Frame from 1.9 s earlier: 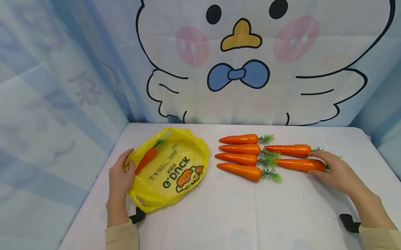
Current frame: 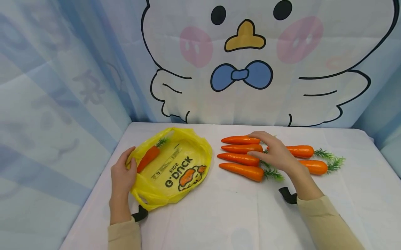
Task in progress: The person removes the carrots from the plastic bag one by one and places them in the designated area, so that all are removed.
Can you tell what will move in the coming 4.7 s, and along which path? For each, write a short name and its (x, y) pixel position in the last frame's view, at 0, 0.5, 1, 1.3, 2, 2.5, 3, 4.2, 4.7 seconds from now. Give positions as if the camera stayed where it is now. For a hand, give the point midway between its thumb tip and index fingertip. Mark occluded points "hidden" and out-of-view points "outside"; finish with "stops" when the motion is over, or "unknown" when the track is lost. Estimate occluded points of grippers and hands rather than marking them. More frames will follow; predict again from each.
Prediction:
right hand: (249, 145) (224, 142) (205, 143) (192, 144) (166, 153) (159, 157) (156, 161) stops

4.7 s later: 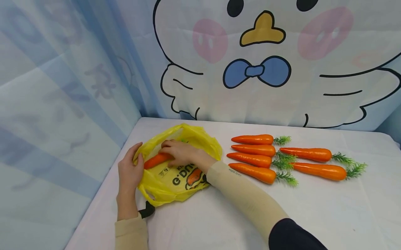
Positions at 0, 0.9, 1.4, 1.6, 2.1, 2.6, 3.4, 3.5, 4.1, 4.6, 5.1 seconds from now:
orange carrot with green leaves: (160, 159) (169, 164) (175, 162) (176, 161) (184, 160) (212, 154) (259, 157) (264, 159) (291, 166) (308, 174) (314, 180)
right hand: (165, 158) (174, 163) (181, 161) (182, 160) (191, 159) (218, 155) (266, 159) (271, 160) (294, 167) (314, 176) (321, 180)

